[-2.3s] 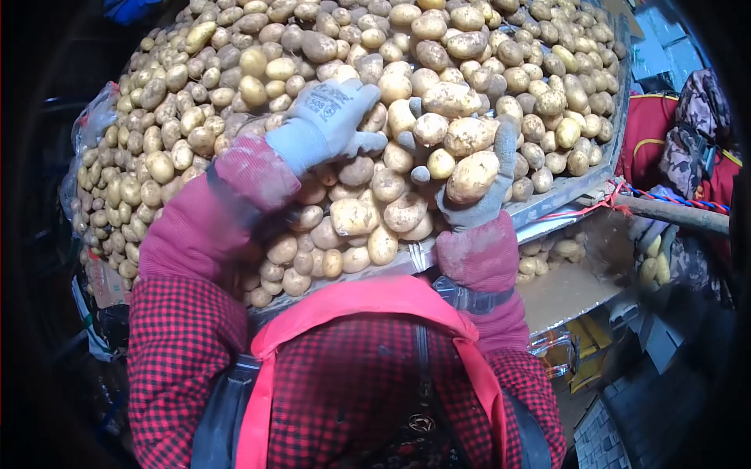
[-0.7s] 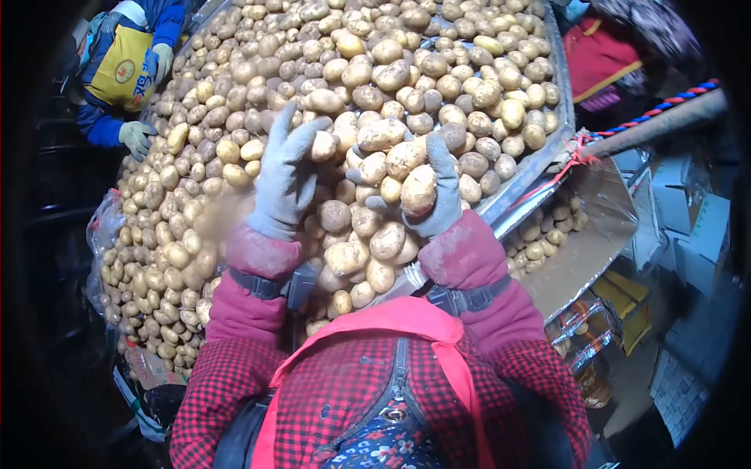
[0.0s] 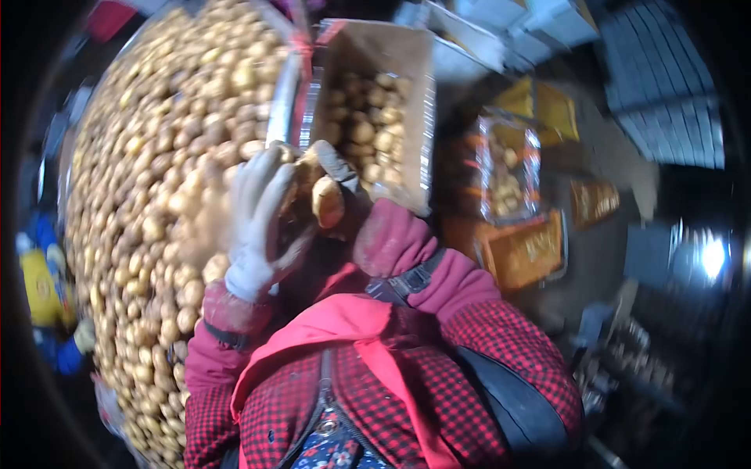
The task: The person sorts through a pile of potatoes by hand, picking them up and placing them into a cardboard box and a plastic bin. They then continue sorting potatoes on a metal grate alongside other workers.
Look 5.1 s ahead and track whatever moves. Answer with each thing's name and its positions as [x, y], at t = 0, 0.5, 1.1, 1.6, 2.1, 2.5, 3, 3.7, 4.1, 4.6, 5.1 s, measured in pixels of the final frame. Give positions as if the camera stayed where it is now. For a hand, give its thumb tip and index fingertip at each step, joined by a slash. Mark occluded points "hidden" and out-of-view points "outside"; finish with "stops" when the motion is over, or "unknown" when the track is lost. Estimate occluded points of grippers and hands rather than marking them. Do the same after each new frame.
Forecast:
handful of large potatoes: [315, 188] [534, 242] hidden hidden hidden hidden hidden hidden hidden hidden hidden
large pale potato: hidden hidden hidden hidden hidden [155, 173] [149, 191] [178, 153] [205, 123] [206, 138] [206, 139]
left hand: [307, 219]/[290, 167] [384, 223]/[389, 179] [342, 233]/[347, 198] [224, 297]/[182, 260] [210, 251]/[180, 214] [164, 177]/[149, 172] [140, 200]/[163, 207] [192, 231]/[166, 195] [179, 151]/[165, 128] [155, 128]/[148, 116] [205, 248]/[206, 219]
right hand: [337, 148]/[279, 164] [560, 235]/[532, 213] [528, 188]/[528, 171] [240, 227]/[228, 190] [215, 235]/[187, 206] [195, 191]/[187, 168] [168, 207]/[143, 167] [176, 171]/[174, 132] [201, 134]/[206, 101] [215, 134]/[213, 114] [217, 132]/[213, 116]

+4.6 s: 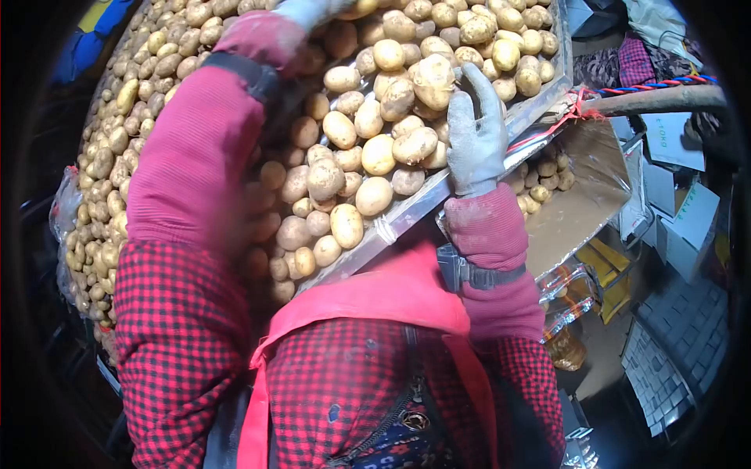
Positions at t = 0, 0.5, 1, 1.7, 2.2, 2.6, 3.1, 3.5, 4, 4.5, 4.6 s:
smooth oval yellow potato: [356, 7] [357, 18] [357, 18] [370, 51] [336, 44] [338, 56] stops
left hand: outside [320, 190]/[351, 165] [344, 116]/[360, 68] [369, 76]/[371, 10] [343, 53]/outside [261, 66]/[243, 35] [264, 73]/[249, 40] [267, 75]/[259, 31] [229, 28]/[233, 0] outside outside
right hand: [453, 95]/[466, 67] [456, 95]/[462, 68] [456, 95]/[462, 68] [357, 67]/[376, 41] [370, 38]/[348, 46] [186, 83]/[177, 61] [200, 414]/[177, 388] [157, 286]/[139, 257] [248, 93]/[236, 89] [261, 79]/[252, 77] [261, 74]/[253, 73]

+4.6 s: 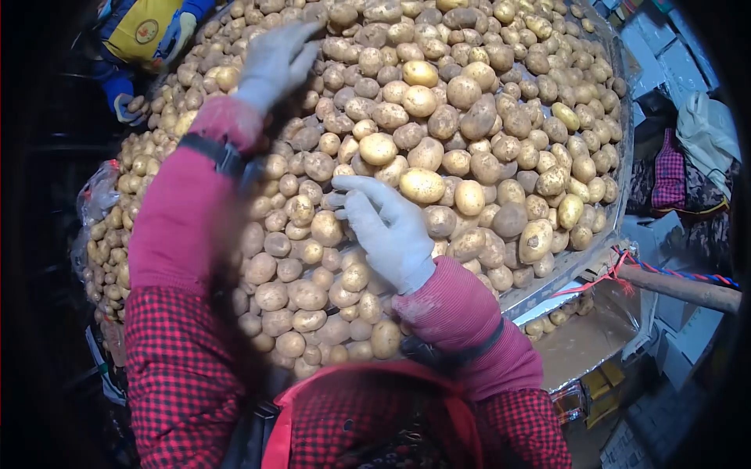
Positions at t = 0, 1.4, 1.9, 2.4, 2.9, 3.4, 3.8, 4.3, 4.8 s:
left hand: [317, 50]/[321, 28] [430, 172]/[420, 126] [339, 106]/[338, 88] [344, 110]/[332, 91] [374, 123]/[382, 89] [349, 129]/[351, 104] [355, 179]/[336, 151] [336, 145]/[331, 115] [317, 112]/[316, 93]
right hand: [347, 199]/[335, 185] [485, 148]/[467, 115] [461, 148]/[441, 120] [448, 164]/[431, 126] [403, 178]/[409, 125] [414, 167]/[416, 125] [424, 173]/[435, 121] [423, 167]/[424, 123] [422, 166]/[423, 123]

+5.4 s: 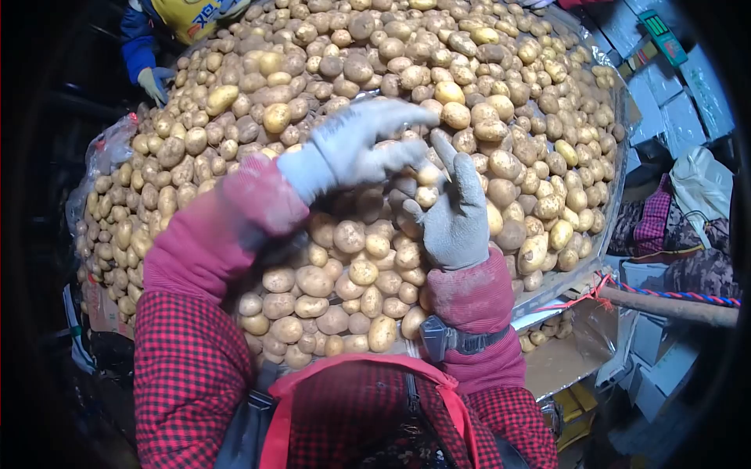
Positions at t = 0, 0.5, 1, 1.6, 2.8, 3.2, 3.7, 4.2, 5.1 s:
handful of small potatoes: [427, 195] [436, 188] [440, 188] [437, 188] [511, 361] [525, 395] [507, 456] [477, 460] [414, 220]
knobbly pale potato: hidden hidden hidden hidden [539, 324] [551, 375] [524, 452] hidden hidden
left hand: [418, 151]/[433, 117] [372, 84]/[358, 50] [335, 126]/[333, 87] [320, 38]/[300, 20] [490, 298]/[505, 266] [457, 290]/[494, 280] [452, 280]/[489, 275] [456, 294]/[490, 287] [359, 121]/[364, 90]
right hand: [455, 164]/[436, 137] [434, 179]/[433, 142] [439, 178]/[436, 143] [430, 185]/[436, 145] [553, 343]/[529, 318] [561, 389]/[545, 363] [519, 461]/[526, 449] [487, 457]/[493, 448] [426, 205]/[417, 165]

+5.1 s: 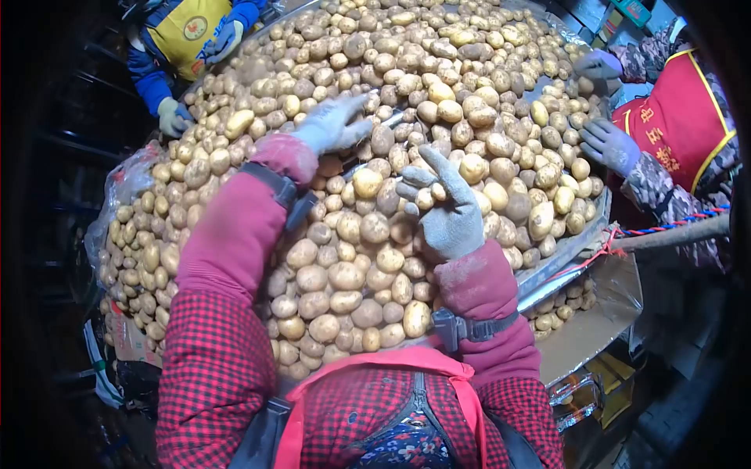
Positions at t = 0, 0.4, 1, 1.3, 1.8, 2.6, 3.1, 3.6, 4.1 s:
left hand: [368, 127]/[367, 101] [355, 88]/[355, 70] [373, 85]/[357, 67] [371, 93]/[362, 69] [379, 88]/[367, 65] [433, 135]/[445, 98] [369, 83]/[369, 68] [372, 82]/[370, 66] [364, 77]/[361, 69]
right hand: [438, 179]/[425, 150] [414, 211]/[410, 159] [426, 197]/[410, 162] [415, 208]/[409, 160] [417, 204]/[409, 160] [422, 188]/[413, 156] [424, 192]/[413, 158] stops

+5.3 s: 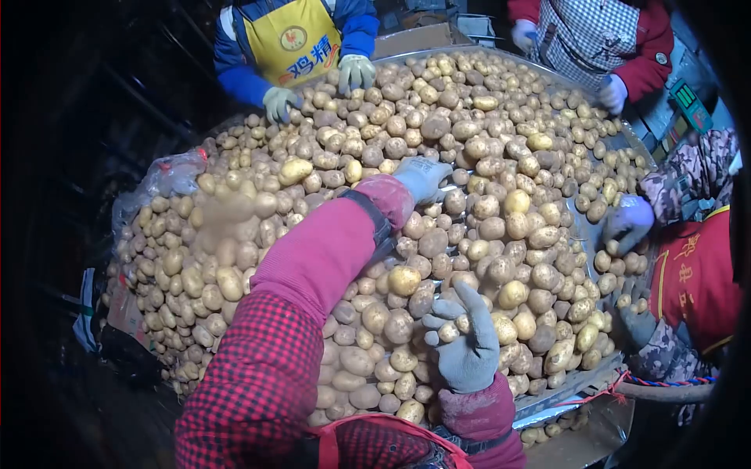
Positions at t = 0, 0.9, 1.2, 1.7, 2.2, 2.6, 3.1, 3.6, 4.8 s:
handful of small potatoes: [454, 329] hidden hidden [477, 338] [474, 324] [468, 324] [470, 326] [474, 326] [498, 328]
left hand: [445, 192]/[443, 177] [461, 325]/[488, 297] [468, 359]/[497, 321] [467, 359]/[496, 318] [432, 206]/[438, 193] [441, 204]/[436, 187] [443, 204]/[443, 191] [442, 320]/[463, 278] [435, 317]/[456, 292]
right hand: [465, 314]/[459, 284] [472, 313]/[464, 279] [505, 302]/[474, 272] [490, 315]/[484, 280] [517, 317]/[492, 276] [510, 302]/[469, 275] [505, 305]/[474, 275] [479, 319]/[488, 281] [543, 310]/[512, 274]

